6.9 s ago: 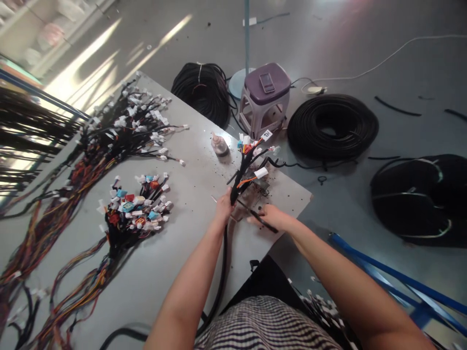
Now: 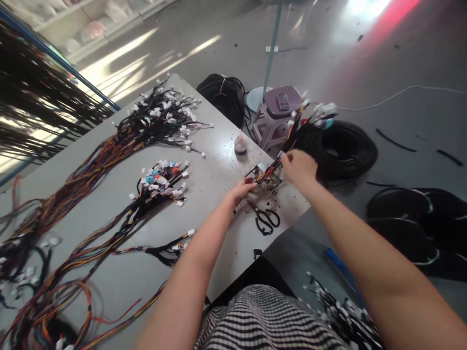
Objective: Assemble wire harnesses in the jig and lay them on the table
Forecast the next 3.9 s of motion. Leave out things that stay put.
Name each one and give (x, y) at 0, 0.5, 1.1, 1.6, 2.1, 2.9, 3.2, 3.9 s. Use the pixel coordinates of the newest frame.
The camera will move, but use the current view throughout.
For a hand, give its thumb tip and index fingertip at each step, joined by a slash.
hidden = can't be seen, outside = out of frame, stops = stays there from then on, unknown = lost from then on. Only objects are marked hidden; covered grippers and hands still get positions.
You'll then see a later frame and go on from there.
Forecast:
L-shaped metal pin: hidden hidden (284, 202) (267, 192) (256, 184) stops
black sleeving tube: hidden (304, 177) (304, 177) (304, 177) (304, 177) (269, 174) (281, 164) (275, 168)
left hand: (258, 185)/(256, 181) (259, 185)/(260, 182) (258, 185)/(259, 183) (259, 183)/(259, 185) (249, 172)/(251, 189) (250, 173)/(254, 187) (255, 182)/(255, 193) (257, 184)/(260, 185)

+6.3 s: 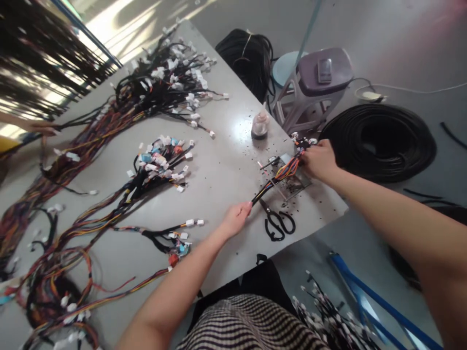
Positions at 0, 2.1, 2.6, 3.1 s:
multicolored wire harness with connectors: (286, 170) outside outside outside
black sleeving tube: (308, 152) hidden hidden outside
left hand: (249, 202)/(245, 218) outside outside outside

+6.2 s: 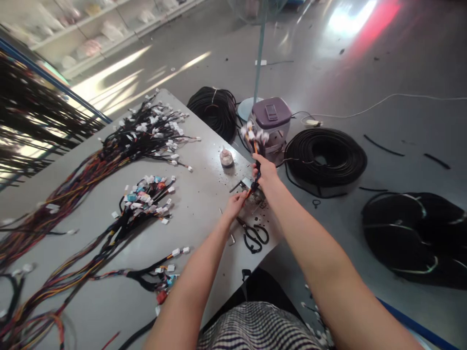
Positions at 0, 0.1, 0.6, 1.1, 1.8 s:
multicolored wire harness with connectors: (256, 170) (266, 173) (262, 164) (262, 172) (247, 186)
black sleeving tube: (139, 335) (138, 333) hidden hidden (214, 271)
left hand: (247, 189)/(249, 201) (248, 191)/(249, 199) (243, 188)/(246, 206) (244, 190)/(243, 205) (238, 193)/(239, 209)
right hand: (253, 156)/(253, 160) (259, 150)/(263, 156) (255, 153)/(261, 164) (251, 170)/(254, 178) (262, 246)/(265, 239)

